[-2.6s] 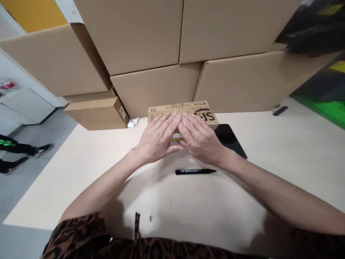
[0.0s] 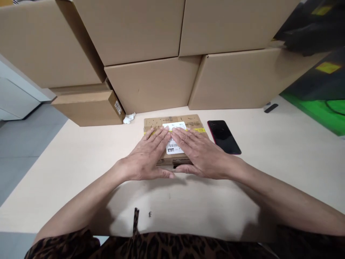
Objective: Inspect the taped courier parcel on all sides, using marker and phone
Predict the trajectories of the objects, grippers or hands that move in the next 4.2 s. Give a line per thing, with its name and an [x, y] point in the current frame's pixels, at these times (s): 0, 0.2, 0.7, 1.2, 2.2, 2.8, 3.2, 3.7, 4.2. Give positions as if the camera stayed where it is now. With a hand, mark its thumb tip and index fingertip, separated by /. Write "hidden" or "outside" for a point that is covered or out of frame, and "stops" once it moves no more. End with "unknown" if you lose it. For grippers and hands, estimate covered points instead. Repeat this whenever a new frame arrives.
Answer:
small cardboard parcel with yellow tape: [174, 138] [175, 139] [183, 134] [174, 116] [171, 113] [173, 137] [176, 136] [177, 130] [173, 131]
left hand: [176, 178]/[174, 134] [162, 169]/[166, 136] [159, 121]/[158, 116] [176, 115]/[168, 94] [168, 123]/[167, 104] [161, 111]/[162, 118] [167, 127]/[164, 116] [148, 122]/[142, 105] [174, 136]/[142, 102]
right hand: [177, 170]/[171, 133] [191, 160]/[187, 129] [201, 104]/[192, 103] [169, 109]/[166, 94] [190, 104]/[188, 90] [170, 126]/[173, 112] [183, 130]/[181, 117] [201, 116]/[199, 115] [194, 118]/[193, 118]

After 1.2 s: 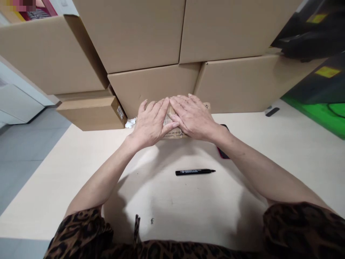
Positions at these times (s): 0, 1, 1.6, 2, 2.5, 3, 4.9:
small cardboard parcel with yellow tape: [175, 121] [173, 118] [175, 141] [177, 141] [179, 135] [175, 136] [178, 127]
left hand: [178, 120]/[169, 99] [170, 128]/[169, 109] [163, 116]/[164, 122] [169, 132]/[166, 121] [150, 127]/[144, 110] [176, 141]/[145, 107] [170, 150]/[175, 136]
right hand: [170, 114]/[168, 100] [191, 110]/[189, 95] [172, 130]/[174, 116] [185, 134]/[182, 122] [202, 120]/[200, 120] [195, 123]/[195, 122] [199, 121]/[199, 121]

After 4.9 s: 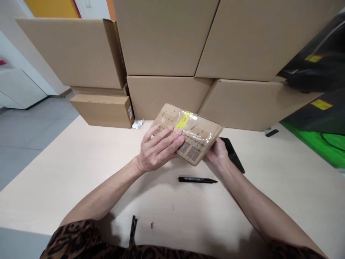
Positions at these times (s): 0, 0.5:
small cardboard parcel with yellow tape: [187, 134] [198, 115]
left hand: [180, 154]/[187, 141] [161, 123]/[163, 115]
right hand: [206, 131]/[206, 131] [234, 126]/[234, 118]

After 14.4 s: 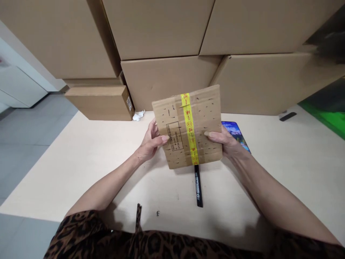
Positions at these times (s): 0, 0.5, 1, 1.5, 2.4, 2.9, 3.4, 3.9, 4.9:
small cardboard parcel with yellow tape: [189, 127] [189, 130] [181, 120] [193, 131] [165, 123] [175, 115] [176, 122] [181, 115] [186, 119]
left hand: [167, 137]/[165, 119] [159, 126]/[159, 114] [163, 119]/[155, 117] [157, 121]/[153, 102] [136, 107]/[147, 107] [139, 110]/[154, 107] [147, 112]/[157, 116] [154, 124]/[157, 110] [135, 113]/[156, 108]
right hand: [206, 132]/[200, 114] [212, 131]/[200, 116] [213, 117]/[207, 119] [210, 118]/[203, 125] [195, 145]/[193, 113] [187, 145]/[204, 110] [188, 140]/[176, 135] [208, 124]/[204, 106] [192, 142]/[231, 99]

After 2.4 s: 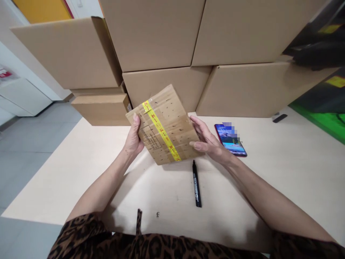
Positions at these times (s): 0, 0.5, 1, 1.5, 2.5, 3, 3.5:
small cardboard parcel with yellow tape: [163, 126] [171, 119] [174, 125] [177, 118] [182, 122] [173, 136] [176, 134]
left hand: [137, 112]/[146, 112] [139, 114]/[153, 112] [146, 116]/[156, 120] [153, 127]/[155, 115] [136, 117]/[155, 113] [143, 115]/[149, 120] [152, 124]/[154, 124]
right hand: [191, 146]/[189, 117] [184, 147]/[197, 114] [186, 143]/[174, 137] [202, 126]/[199, 110] [189, 144]/[220, 103] [188, 145]/[187, 141] [200, 168]/[190, 126]

